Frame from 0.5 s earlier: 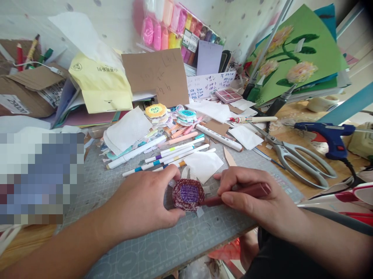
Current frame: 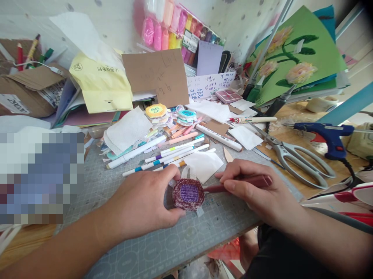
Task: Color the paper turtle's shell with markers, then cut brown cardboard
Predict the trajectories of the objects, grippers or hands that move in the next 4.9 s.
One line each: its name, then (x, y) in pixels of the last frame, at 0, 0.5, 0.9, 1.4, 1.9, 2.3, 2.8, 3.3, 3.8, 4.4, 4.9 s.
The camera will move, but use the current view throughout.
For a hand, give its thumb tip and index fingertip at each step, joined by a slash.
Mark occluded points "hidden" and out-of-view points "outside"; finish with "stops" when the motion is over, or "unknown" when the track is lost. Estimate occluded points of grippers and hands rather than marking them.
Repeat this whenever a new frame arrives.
maroon marker: (238, 185) (237, 184) (233, 189) (233, 189) (224, 193) (220, 192) (233, 184) (235, 184) (234, 185) (226, 190) (228, 191)
left hand: (181, 208)/(176, 186) (181, 207)/(176, 187) (181, 208)/(172, 179) (176, 203)/(176, 183) (176, 202)/(176, 182) (176, 203)/(177, 183) (174, 203)/(176, 185) (175, 202)/(176, 183) (176, 202)/(176, 183) (181, 201)/(173, 186) (181, 201)/(174, 187)
right hand: (223, 183)/(227, 192) (223, 179)/(230, 187) (220, 185)/(224, 192) (218, 186)/(222, 194) (213, 188)/(216, 195) (208, 191)/(211, 197) (218, 182)/(222, 191) (221, 181)/(226, 190) (221, 180)/(226, 190) (214, 187)/(219, 195) (213, 189)/(218, 195)

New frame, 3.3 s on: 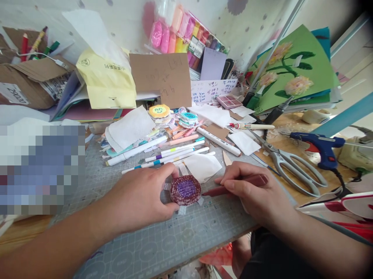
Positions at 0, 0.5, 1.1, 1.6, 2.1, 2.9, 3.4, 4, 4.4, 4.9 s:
maroon marker: (234, 187) (233, 188) (225, 193) (228, 194) (234, 185) (229, 193) (223, 196) (211, 200) (221, 202) (216, 202)
right hand: (220, 184)/(226, 193) (221, 183)/(225, 192) (214, 189)/(218, 197) (213, 191)/(218, 197) (219, 184)/(224, 193) (216, 191)/(222, 198) (209, 193)/(212, 198) (202, 199)/(202, 206) (204, 201)/(205, 209) (201, 199)/(201, 206)

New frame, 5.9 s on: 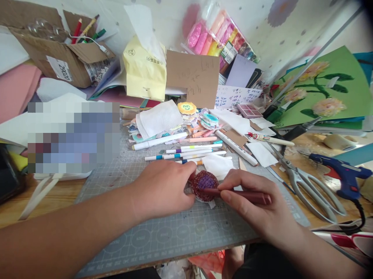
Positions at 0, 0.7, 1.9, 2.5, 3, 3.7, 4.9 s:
maroon marker: (234, 195) (241, 202) (250, 203) (241, 207) (256, 200) (257, 187) (256, 186)
right hand: (224, 193)/(224, 200) (226, 196)/(226, 205) (232, 197)/(233, 207) (229, 203)/(227, 211) (239, 194)/(241, 203) (242, 184)/(243, 192) (245, 183)/(248, 191)

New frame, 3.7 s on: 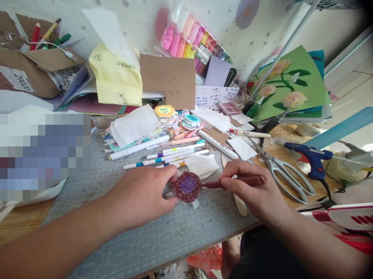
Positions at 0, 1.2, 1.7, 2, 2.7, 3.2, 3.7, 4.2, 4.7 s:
purple and maroon paper turtle: (188, 187) (188, 182) (188, 184) (188, 182) (188, 188) (188, 188) (187, 188) (187, 203) (188, 206)
maroon marker: (233, 183) (232, 182) (232, 187) (233, 179) (230, 181) (234, 184) (237, 170) (262, 197) (247, 186)
left hand: (175, 195)/(173, 187) (173, 195)/(171, 187) (176, 196)/(171, 188) (176, 197)/(171, 187) (179, 201)/(173, 186) (176, 199)/(174, 189) (173, 202)/(181, 177) (170, 206)/(185, 189) (172, 199)/(186, 176)
right hand: (219, 182)/(221, 189) (222, 181)/(225, 187) (223, 182)/(225, 189) (223, 176)/(223, 183) (219, 178)/(223, 184) (222, 178)/(227, 185) (228, 164)/(213, 155) (240, 187)/(244, 194) (253, 184)/(239, 181)

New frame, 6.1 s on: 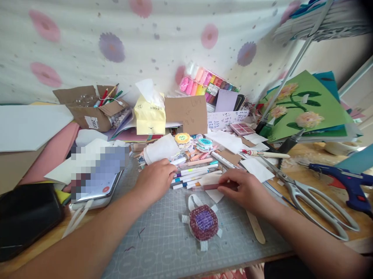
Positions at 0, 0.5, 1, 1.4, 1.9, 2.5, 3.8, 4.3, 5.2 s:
white marker with purple tip: (192, 166) (198, 154) (250, 212) (311, 198) (264, 223) (264, 227) (261, 223) (262, 222) (262, 227)
left hand: (174, 172)/(177, 176) (177, 165)/(177, 165) (220, 223)/(208, 226) (197, 192)/(187, 207) (193, 201)/(205, 209) stops
right hand: (220, 187)/(220, 187) (221, 200)/(220, 197) (227, 209)/(229, 218) (270, 192)/(268, 201) (235, 219)/(248, 230) (233, 222)/(246, 232) (234, 217)/(246, 228) (234, 216)/(247, 227) (232, 222)/(246, 233)

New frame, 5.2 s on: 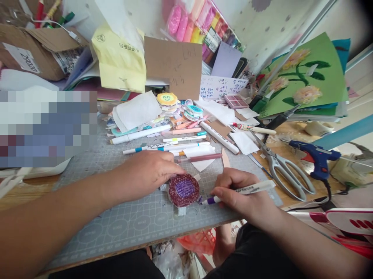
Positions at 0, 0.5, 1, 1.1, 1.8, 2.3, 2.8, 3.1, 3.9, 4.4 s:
white marker with purple tip: (239, 193) (232, 223) (228, 230) (230, 230) (231, 228) (231, 226) (235, 221) (233, 222) (231, 216) (230, 219)
left hand: (174, 171)/(185, 177) (174, 174)/(184, 177) (172, 203)/(182, 182) (173, 201)/(181, 182) stops
right hand: (212, 189)/(225, 199) (202, 215)/(215, 226) (199, 217)/(210, 233) (200, 218)/(212, 234) (203, 214)/(214, 231) (202, 215)/(215, 231) (204, 211)/(217, 226) (204, 209)/(218, 224) (204, 205)/(217, 218) (202, 208)/(215, 222)

